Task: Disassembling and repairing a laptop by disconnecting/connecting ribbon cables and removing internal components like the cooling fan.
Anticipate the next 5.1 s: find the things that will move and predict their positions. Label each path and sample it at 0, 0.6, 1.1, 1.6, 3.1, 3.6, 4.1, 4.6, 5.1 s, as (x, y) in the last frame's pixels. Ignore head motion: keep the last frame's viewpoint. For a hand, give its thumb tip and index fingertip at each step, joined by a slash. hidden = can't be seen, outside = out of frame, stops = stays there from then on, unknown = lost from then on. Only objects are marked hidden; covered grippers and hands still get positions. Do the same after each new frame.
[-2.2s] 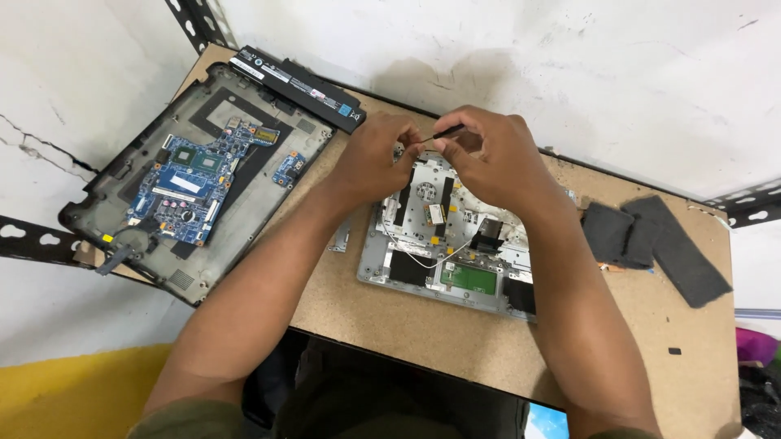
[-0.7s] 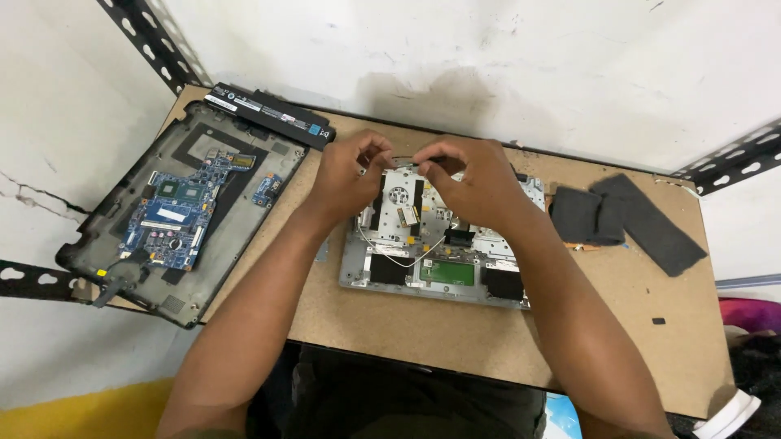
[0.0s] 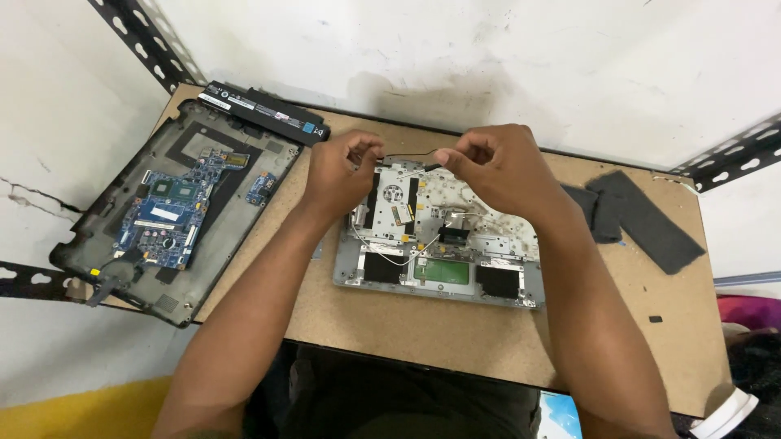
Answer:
small black-handled screwdriver: (437, 166) (426, 171) (424, 174) (422, 178) (465, 160) (459, 164) stops
left hand: (377, 150)/(387, 146) (379, 156)/(389, 150) (379, 151)/(390, 145) (376, 151)/(389, 150) (345, 158)/(355, 152) (366, 152)/(368, 147) (368, 163)/(376, 162) (352, 161)/(355, 168) (330, 159)/(337, 133)
right hand: (439, 155)/(451, 174) (447, 170)/(434, 165) (442, 173)/(433, 169) (439, 173)/(433, 172) (481, 153)/(482, 157) (473, 156)/(476, 161) stops

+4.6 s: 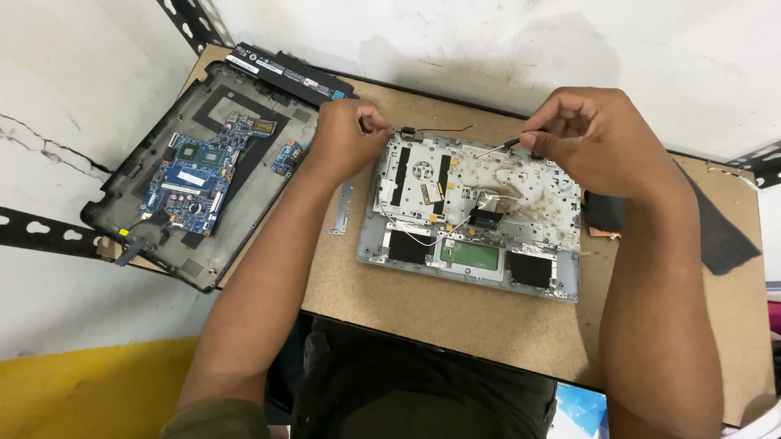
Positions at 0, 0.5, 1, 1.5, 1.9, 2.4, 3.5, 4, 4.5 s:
small black-handled screwdriver: (505, 145) (506, 146) (503, 147) (501, 149) (500, 148) (500, 148) (500, 153) (500, 152) (452, 159)
left hand: (386, 133)/(389, 141) (363, 130)/(372, 101) (364, 128)/(379, 124) (363, 136)/(380, 146) (370, 139)/(384, 147) (360, 138)/(376, 142) (356, 146)/(370, 141) (364, 126)/(375, 120) (366, 133)/(381, 130)
right hand: (522, 138)/(527, 144) (523, 139)/(527, 141) (521, 139)/(526, 144) (519, 140)/(522, 144) (519, 140)/(522, 146) (516, 142)/(520, 146) (513, 142)/(518, 148) (514, 141)/(516, 148) (468, 157)/(464, 154)

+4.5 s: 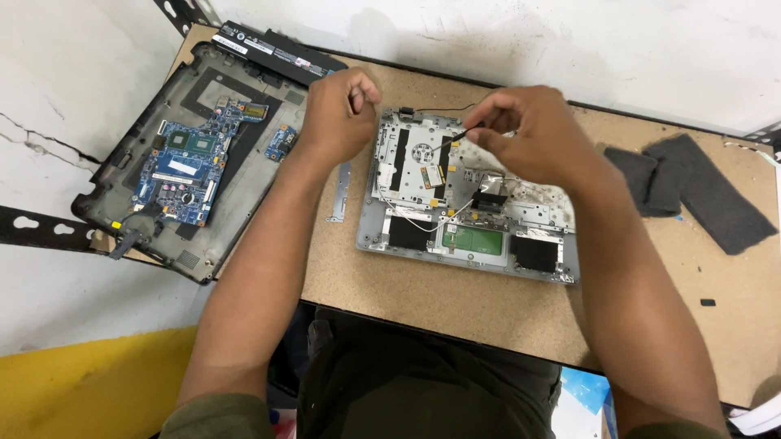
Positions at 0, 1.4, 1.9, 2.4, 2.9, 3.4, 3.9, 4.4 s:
small black-handled screwdriver: (453, 139) (317, 161) (320, 204) (329, 201) (331, 200) (329, 204) stops
folded dark grey cloth: (644, 183) (640, 179) (634, 181) (645, 187) (710, 177) (744, 172) (704, 189) (634, 195)
left hand: (363, 114)/(378, 110) (300, 188)/(316, 186) (309, 230)/(324, 228) (319, 229)/(331, 221) (323, 226)/(331, 216) (432, 213)/(439, 208) (634, 216)/(647, 157) (610, 200)/(613, 184)
right hand: (470, 137)/(466, 134) (624, 196)/(650, 153) (606, 193)/(628, 144) (616, 188)/(621, 162) (722, 154)/(726, 149) outside (750, 159)/(737, 134) (636, 185)/(639, 162)

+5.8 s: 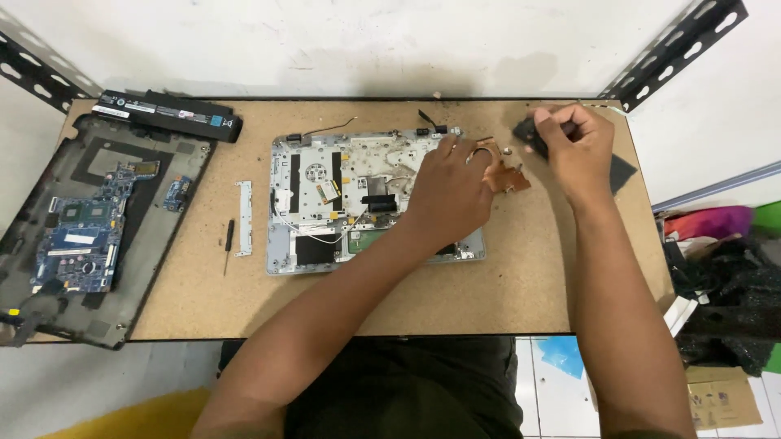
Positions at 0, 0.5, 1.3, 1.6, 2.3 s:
folded dark grey cloth: (537, 132) (569, 122) (537, 153) (527, 158) (503, 169)
copper heatsink with cooling fan: (500, 168) (506, 172) (478, 159) (439, 155) (436, 174)
left hand: (480, 180)/(485, 163) (498, 191)/(489, 149) (484, 186)/(471, 122) (450, 187)/(436, 121) (420, 172)/(423, 147)
right hand: (527, 113)/(530, 128) (560, 120)/(559, 101) (537, 121)/(513, 144) (449, 167)/(455, 187) (464, 167)/(477, 176)

